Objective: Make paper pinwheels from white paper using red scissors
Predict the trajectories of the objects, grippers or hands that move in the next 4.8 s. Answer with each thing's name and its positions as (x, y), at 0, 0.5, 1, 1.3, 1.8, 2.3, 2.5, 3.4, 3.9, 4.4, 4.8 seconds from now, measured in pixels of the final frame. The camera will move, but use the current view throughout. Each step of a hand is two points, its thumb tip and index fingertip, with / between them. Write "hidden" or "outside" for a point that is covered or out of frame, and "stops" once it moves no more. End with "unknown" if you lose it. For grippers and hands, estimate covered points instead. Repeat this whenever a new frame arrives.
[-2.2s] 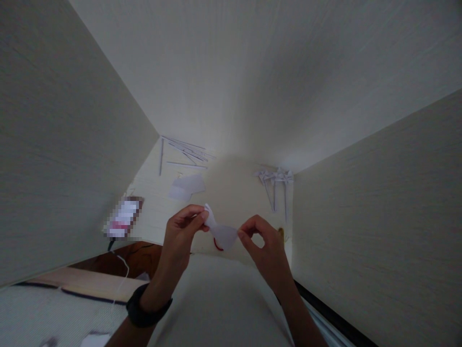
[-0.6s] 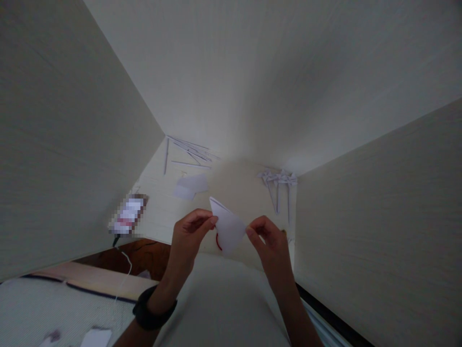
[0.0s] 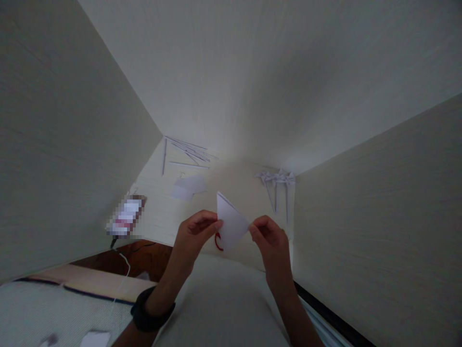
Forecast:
white paper folded into a triangle: (231, 224) (232, 221) (235, 218) (231, 218) (233, 214) (233, 214) (233, 214) (234, 212) (232, 216) (223, 222) (215, 225)
left hand: (222, 223)/(219, 223) (226, 225)/(222, 226) (228, 228)/(225, 227) (227, 226)/(222, 228) (223, 227)/(219, 233) (223, 233)/(220, 234) (223, 233)/(219, 235) (221, 231)/(219, 231) (223, 234)/(217, 234) (226, 235)/(224, 231) (228, 234)/(227, 232)
right hand: (250, 226)/(253, 233) (251, 224)/(254, 233) (253, 224)/(256, 232) (251, 224)/(253, 232) (251, 220)/(254, 229) (251, 222)/(252, 230) (251, 222)/(253, 231) (252, 223)/(254, 231) (252, 222)/(254, 231) (242, 229)/(244, 236) (235, 233)/(238, 239)

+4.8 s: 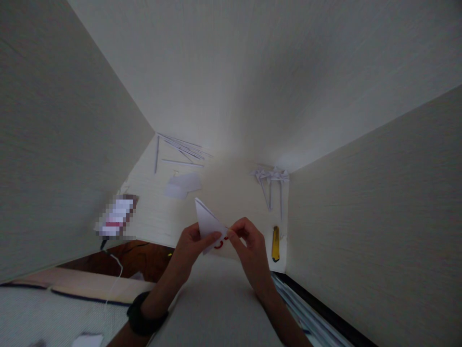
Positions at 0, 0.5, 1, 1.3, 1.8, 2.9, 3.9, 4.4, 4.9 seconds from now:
white paper folded into a triangle: (209, 224) (220, 218) (216, 217) (223, 225) (231, 228) (256, 197) (226, 238) (226, 233) (229, 222)
left hand: (221, 232)/(220, 230) (214, 225)/(210, 228) (206, 226)/(203, 228) (209, 229)/(211, 233) (214, 234)/(218, 236) (244, 220)/(241, 218) (221, 258)/(226, 258) (224, 251)/(228, 256) (226, 239)/(231, 249)
right hand: (229, 230)/(231, 236) (240, 220)/(242, 228) (241, 220)/(241, 224) (236, 224)/(236, 229) (220, 239)/(218, 242) (252, 208)/(256, 228) (225, 255)/(243, 271) (227, 250)/(246, 269) (231, 239)/(248, 258)

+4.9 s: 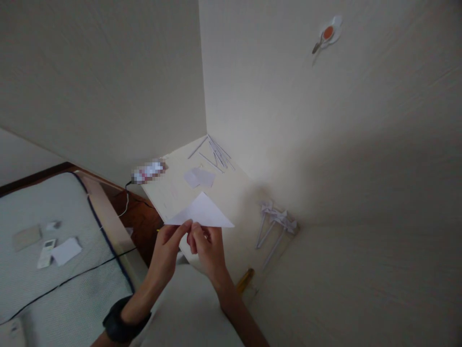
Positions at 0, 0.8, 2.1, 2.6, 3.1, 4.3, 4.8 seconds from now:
white paper folded into a triangle: (201, 212) (211, 216) (186, 234) (187, 233) (192, 230) (215, 225) (216, 230)
left hand: (191, 223)/(189, 234) (201, 224)/(197, 243) (177, 242)/(173, 269) (178, 243)/(174, 266) (182, 240)/(180, 259) (201, 231)/(189, 257) (200, 235)/(190, 259)
right hand: (193, 223)/(194, 247) (204, 223)/(199, 251) (174, 244)/(175, 271) (178, 241)/(178, 270) (183, 239)/(181, 269) (204, 235)/(198, 261) (202, 241)/(195, 270)

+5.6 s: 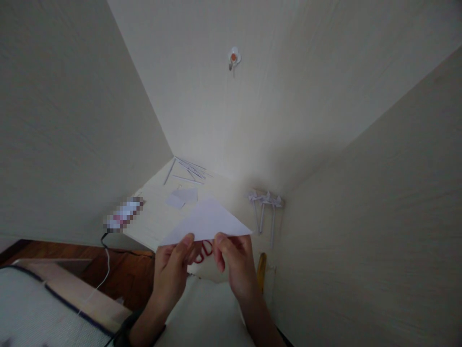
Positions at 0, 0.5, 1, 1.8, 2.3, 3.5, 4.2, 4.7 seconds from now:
white paper folded into a triangle: (209, 222) (167, 212) (198, 229) (187, 238) (190, 238) (213, 228) (200, 234) (200, 232)
left hand: (192, 234)/(182, 264) (168, 228)/(149, 259) (192, 245)/(179, 264) (192, 250)/(181, 266) unknown
right hand: (215, 235)/(219, 262) (248, 219)/(253, 247) (206, 237)/(214, 275) (196, 247)/(212, 283) (199, 245)/(213, 276) (222, 236)/(235, 268) (204, 247)/(216, 275) (215, 244)/(225, 276)

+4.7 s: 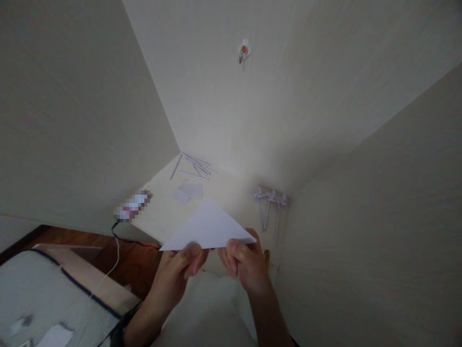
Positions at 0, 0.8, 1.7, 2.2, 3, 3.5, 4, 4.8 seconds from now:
white paper folded into a triangle: (208, 228) (192, 233) (186, 240) (192, 245) (221, 285) (225, 251) (221, 252) (224, 262)
left hand: (201, 243)/(187, 274) (205, 241)/(196, 266) (206, 243)/(195, 268) (209, 247)/(204, 270) (216, 268)/(213, 269) (218, 253)/(218, 263) (213, 249)/(213, 259) (213, 254)/(217, 265)
right hand: (223, 241)/(233, 272) (216, 241)/(220, 263) (224, 231)/(232, 258) (223, 239)/(219, 222) (225, 247)/(224, 244) (220, 237)/(224, 241) (214, 246)/(218, 246) (244, 240)/(250, 243)

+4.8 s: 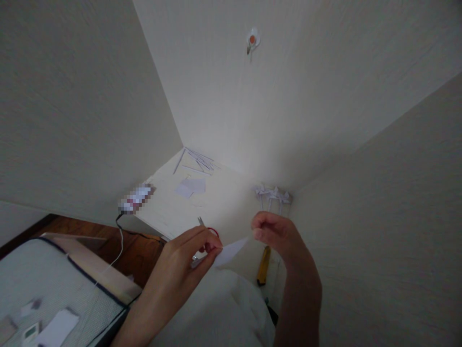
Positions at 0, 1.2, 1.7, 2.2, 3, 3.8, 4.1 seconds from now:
white paper folded into a triangle: (228, 254) (222, 237) (222, 233) (229, 228) (239, 220) stops
left hand: (217, 246)/(220, 256) (213, 239)/(208, 242) (214, 237)/(209, 239) (216, 237)/(208, 242) (220, 241)/(213, 246) (223, 244)/(215, 247) (218, 241)/(212, 245)
right hand: (248, 233)/(254, 236) (223, 232)/(228, 232) (225, 228)/(231, 230) (231, 220)/(239, 228) (240, 213)/(247, 220) (242, 212)/(248, 220) (244, 211)/(250, 220)

